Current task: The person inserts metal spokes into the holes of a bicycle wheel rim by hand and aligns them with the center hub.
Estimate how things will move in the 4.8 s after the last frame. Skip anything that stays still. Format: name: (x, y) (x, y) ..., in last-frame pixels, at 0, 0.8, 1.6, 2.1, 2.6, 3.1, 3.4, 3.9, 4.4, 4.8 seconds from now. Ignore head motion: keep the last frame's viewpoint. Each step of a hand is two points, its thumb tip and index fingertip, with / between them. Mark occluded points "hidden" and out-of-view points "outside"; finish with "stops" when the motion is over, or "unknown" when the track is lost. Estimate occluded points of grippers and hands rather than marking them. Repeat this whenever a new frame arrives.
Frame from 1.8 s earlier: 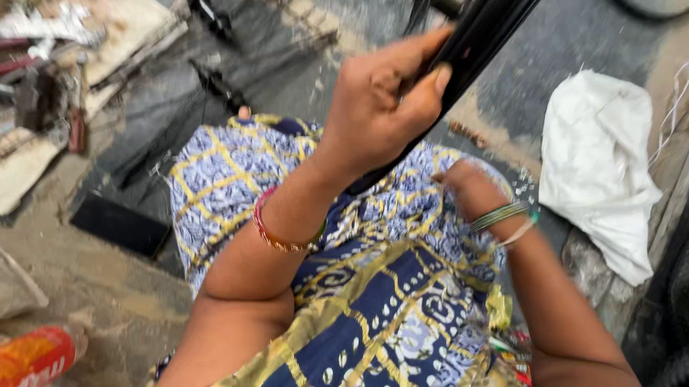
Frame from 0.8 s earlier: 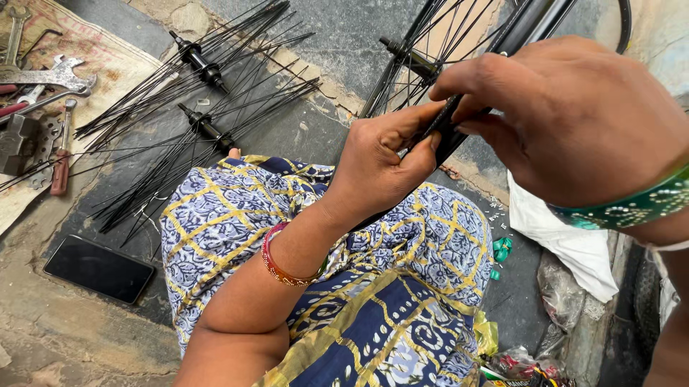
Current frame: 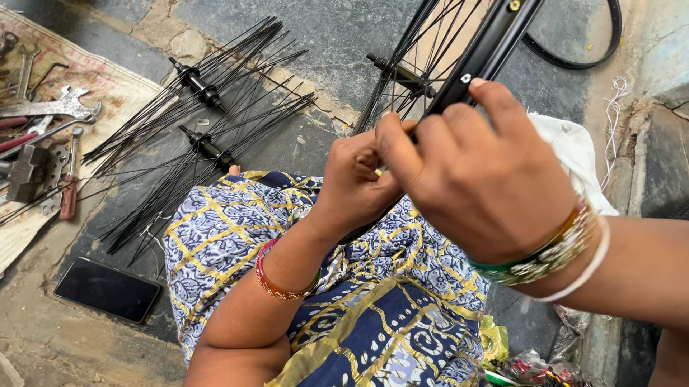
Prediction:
black spoked bicycle wheel: (447, 86) (440, 88) (428, 63) (432, 64) (444, 65) (432, 64) (445, 67) (439, 66) (440, 64) (433, 66)
left hand: (418, 166)/(421, 132) (397, 163)/(395, 146) (386, 144)/(393, 130) (385, 151)/(393, 139) (393, 154)/(404, 137) (385, 150)/(399, 139) (392, 158)/(401, 146) (387, 158)/(401, 145) (388, 157)/(393, 141) (384, 149)/(389, 138)
right hand: (412, 152)/(401, 116) (452, 181)/(438, 171) (388, 134)/(387, 127) (394, 158)/(396, 135) (398, 146)/(412, 143) (389, 149)/(379, 131) (396, 151)/(402, 144) (389, 155)/(377, 129) (387, 141)/(399, 131) (384, 148)/(386, 138)

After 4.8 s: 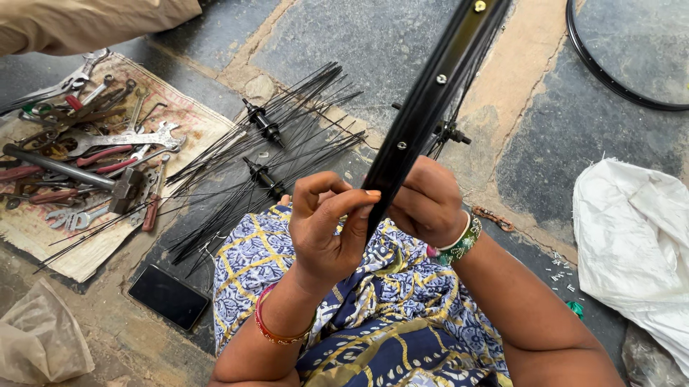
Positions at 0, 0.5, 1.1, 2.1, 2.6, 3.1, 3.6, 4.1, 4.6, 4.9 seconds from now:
black spoked bicycle wheel: (418, 124) (436, 124) (435, 100) (452, 93) (435, 93) (409, 92) (412, 90) (427, 94) (432, 98) (420, 98)
left hand: (368, 199)/(370, 190) (380, 195)/(378, 183) (374, 193)/(339, 141) (363, 92)/(333, 42) (368, 125)/(377, 99) (377, 133)/(371, 118) (380, 126)/(372, 112) (391, 140)/(386, 125) (381, 158)/(360, 100) (383, 150)/(395, 129)
right hand: (375, 195)/(374, 187) (385, 190)/(400, 174) (395, 105)/(412, 102) (375, 202)/(369, 186) (416, 131)/(394, 85) (403, 158)/(420, 142) (391, 174)/(394, 167) (384, 205)/(372, 203) (413, 126)/(405, 121) (404, 137)/(398, 126)

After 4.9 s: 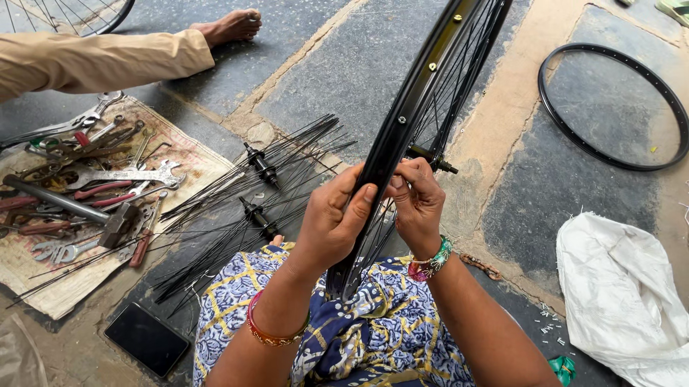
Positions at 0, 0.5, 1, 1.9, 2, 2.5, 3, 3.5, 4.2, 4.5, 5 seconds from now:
black spoked bicycle wheel: (407, 145) (406, 144) (413, 147) (419, 146) (419, 147) (427, 167) (409, 150) (417, 164) (418, 169) (414, 166) (423, 165)
left hand: (374, 187)/(385, 170) (378, 201)/(390, 171) (352, 206)/(364, 182) (328, 215)/(339, 192) (333, 215)/(345, 193) (394, 229)/(404, 200) (384, 227)/(397, 217) (388, 242)/(386, 232) (385, 243)/(389, 214) (388, 224)/(392, 214) (385, 229)/(382, 220)
right hand: (393, 178)/(388, 169) (373, 231)/(381, 205) (546, 272)/(568, 259) (518, 294)/(521, 296) (523, 291)/(526, 292) (487, 263)/(468, 246) (383, 220)/(349, 188) (352, 234)/(353, 201) (382, 249)/(364, 212) (447, 191)/(435, 181) (390, 227)/(391, 218)

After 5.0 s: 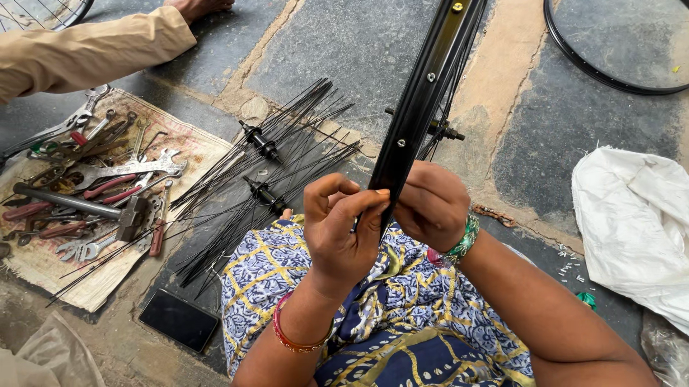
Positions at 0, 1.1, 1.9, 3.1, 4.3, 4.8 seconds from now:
black spoked bicycle wheel: (415, 124) (438, 127) (427, 117) (408, 127) (421, 122) (410, 109)
left hand: (382, 196)/(378, 188) (397, 209)/(392, 197) (385, 189)/(396, 178) (372, 231)/(379, 207) (320, 208)/(322, 194) (315, 201)/(316, 188)
right hand: (388, 193)/(387, 185) (381, 195)/(406, 194) (386, 185)/(403, 168) (396, 128)/(411, 127) (531, 213)/(533, 211) (536, 240)/(536, 223)

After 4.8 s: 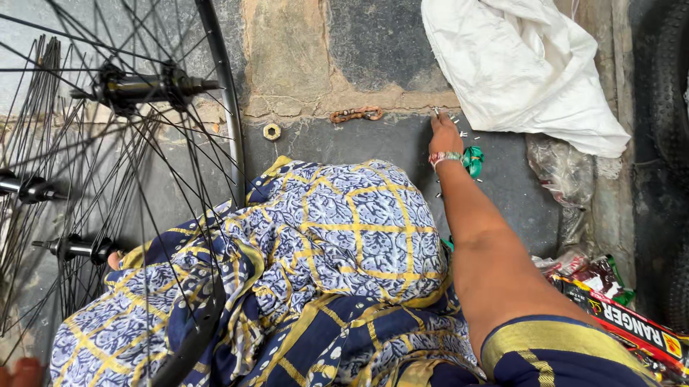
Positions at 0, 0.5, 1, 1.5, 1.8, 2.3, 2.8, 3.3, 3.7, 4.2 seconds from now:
black spoked bicycle wheel: (135, 108) (134, 125) (91, 150) (41, 190) (49, 217) outside outside outside (17, 261) outside
left hand: (19, 361)/(34, 320) (59, 366)/(67, 325) outside/(34, 347) (80, 349)/(93, 298) (105, 337)/(112, 290) (97, 345)/(101, 305) (122, 327)/(145, 314) (142, 345)/(103, 299) (151, 336)/(125, 300) (137, 359)/(91, 322)
right hand: (437, 132)/(431, 114) (441, 130)/(446, 130) (444, 136)/(444, 125) (454, 138)/(453, 130) (410, 116)/(402, 105) outside outside outside outside outside

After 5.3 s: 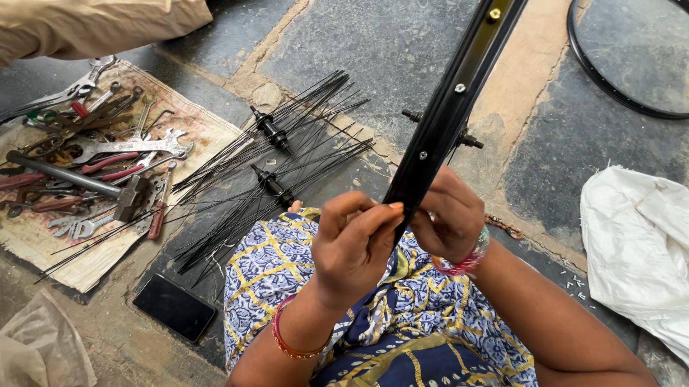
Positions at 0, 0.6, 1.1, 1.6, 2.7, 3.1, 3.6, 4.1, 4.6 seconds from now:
left hand: (397, 215)/(391, 204) (387, 211)/(388, 199) (386, 210)/(391, 199) (388, 209)/(396, 201) (387, 221)/(396, 209) (384, 219)/(382, 208) (391, 225)/(381, 213) (380, 226)/(386, 215) (388, 225)/(379, 216)
right hand: (405, 206)/(403, 195) (423, 181)/(382, 164) (412, 184)/(384, 173) (418, 185)/(389, 172) (394, 215)/(389, 202) (391, 213)/(398, 198) (390, 211)/(392, 204) (391, 222)/(380, 201) (386, 219)/(401, 214)

